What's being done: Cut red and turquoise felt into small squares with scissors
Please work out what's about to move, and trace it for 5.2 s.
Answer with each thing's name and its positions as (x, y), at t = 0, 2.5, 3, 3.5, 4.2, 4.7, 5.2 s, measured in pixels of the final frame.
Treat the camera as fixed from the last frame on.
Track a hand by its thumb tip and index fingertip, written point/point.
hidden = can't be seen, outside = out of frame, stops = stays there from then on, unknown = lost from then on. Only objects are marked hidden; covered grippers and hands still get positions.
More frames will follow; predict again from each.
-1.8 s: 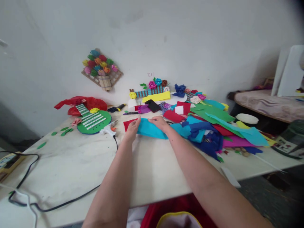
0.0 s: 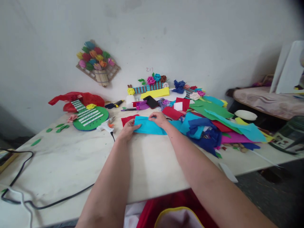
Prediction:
left hand: (142, 125)/(141, 118) (138, 125)/(138, 123) (138, 125)/(138, 123) (140, 123)/(140, 119) (138, 119)/(139, 121) (138, 119)/(137, 121) unknown

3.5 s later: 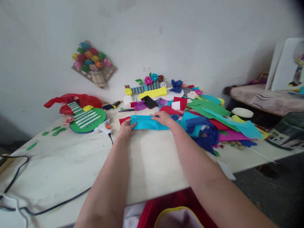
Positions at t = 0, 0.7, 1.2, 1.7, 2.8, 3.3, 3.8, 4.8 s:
right hand: (152, 118)/(153, 119) (150, 118)/(149, 114) (149, 126)/(148, 125) (151, 115)/(150, 115) (150, 123)/(150, 123) (149, 125)/(149, 125) (148, 117)/(148, 113) (147, 118)/(149, 119)

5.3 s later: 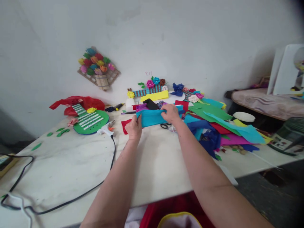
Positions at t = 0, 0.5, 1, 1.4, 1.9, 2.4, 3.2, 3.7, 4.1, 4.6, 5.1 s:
turquoise felt strip: (157, 117) (160, 131) (159, 130) stops
red felt squares stack: (126, 126) (126, 126) (126, 126) (126, 126) (126, 126) (126, 126) (136, 118) (137, 116) (135, 119) stops
black-handled scissors: (165, 126) (158, 120) (160, 115) stops
left hand: (138, 117)/(137, 121) (141, 124)/(140, 128) (139, 126)/(138, 128) (138, 126)/(137, 129) (132, 127)/(131, 128) (129, 128)/(123, 128) (129, 123)/(127, 121) (132, 119)/(129, 118) (131, 121)/(125, 119) (137, 124)/(138, 122) (138, 126)/(139, 122)
right hand: (163, 113)/(160, 111) (160, 124)/(158, 125) (158, 124)/(156, 122) (152, 122)/(150, 119) (137, 134)/(138, 126) (137, 134)/(138, 125) (137, 134)/(139, 125) (137, 133)/(139, 125) (137, 134)/(139, 126) (137, 134)/(139, 126) (139, 131)/(141, 121)

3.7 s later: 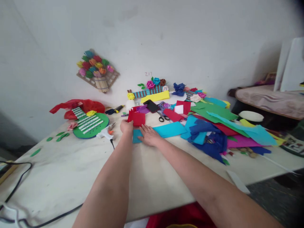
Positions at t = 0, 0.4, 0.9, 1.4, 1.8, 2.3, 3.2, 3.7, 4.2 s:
red felt squares stack: (137, 118) (135, 121) (135, 121) (135, 121) (134, 121) (133, 121) (132, 123) stops
left hand: (133, 121)/(129, 120) (131, 123)/(125, 121) (137, 126)/(139, 124) (139, 128)/(140, 124) (139, 128)/(140, 123) (140, 128)/(141, 123) (139, 128)/(134, 119) (136, 126)/(122, 117) (129, 123)/(126, 118)
right hand: (137, 136)/(140, 127) (137, 137)/(139, 128) (137, 137)/(140, 128) (140, 134)/(141, 123) (143, 127)/(141, 121) (142, 126)/(142, 125) (143, 122)/(142, 122) (143, 113)/(140, 113) (156, 109)/(152, 113)

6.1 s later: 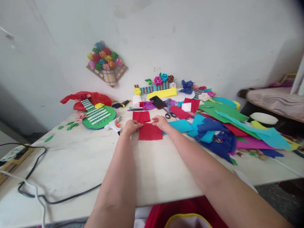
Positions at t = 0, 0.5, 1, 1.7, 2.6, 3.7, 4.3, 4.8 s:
left hand: (144, 125)/(139, 128) (141, 124)/(138, 126) (140, 125)/(137, 123) (147, 128)/(146, 124) (146, 129)/(145, 123) (142, 126)/(139, 117) (141, 125)/(135, 118) (153, 119)/(150, 113)
right hand: (152, 124)/(151, 121) (152, 124)/(151, 120) (152, 124)/(151, 120) (152, 124)/(151, 120) (147, 122)/(146, 122) (144, 130)/(145, 123) unknown

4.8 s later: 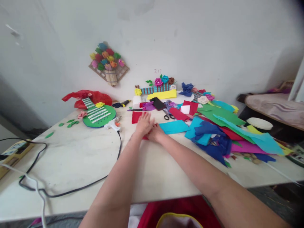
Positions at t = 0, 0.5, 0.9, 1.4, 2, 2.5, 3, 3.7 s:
left hand: (152, 120)/(150, 114) (154, 123)/(152, 120) (152, 123)/(148, 121) (145, 127)/(144, 125) (133, 125)/(132, 125) (145, 121)/(144, 119) unknown

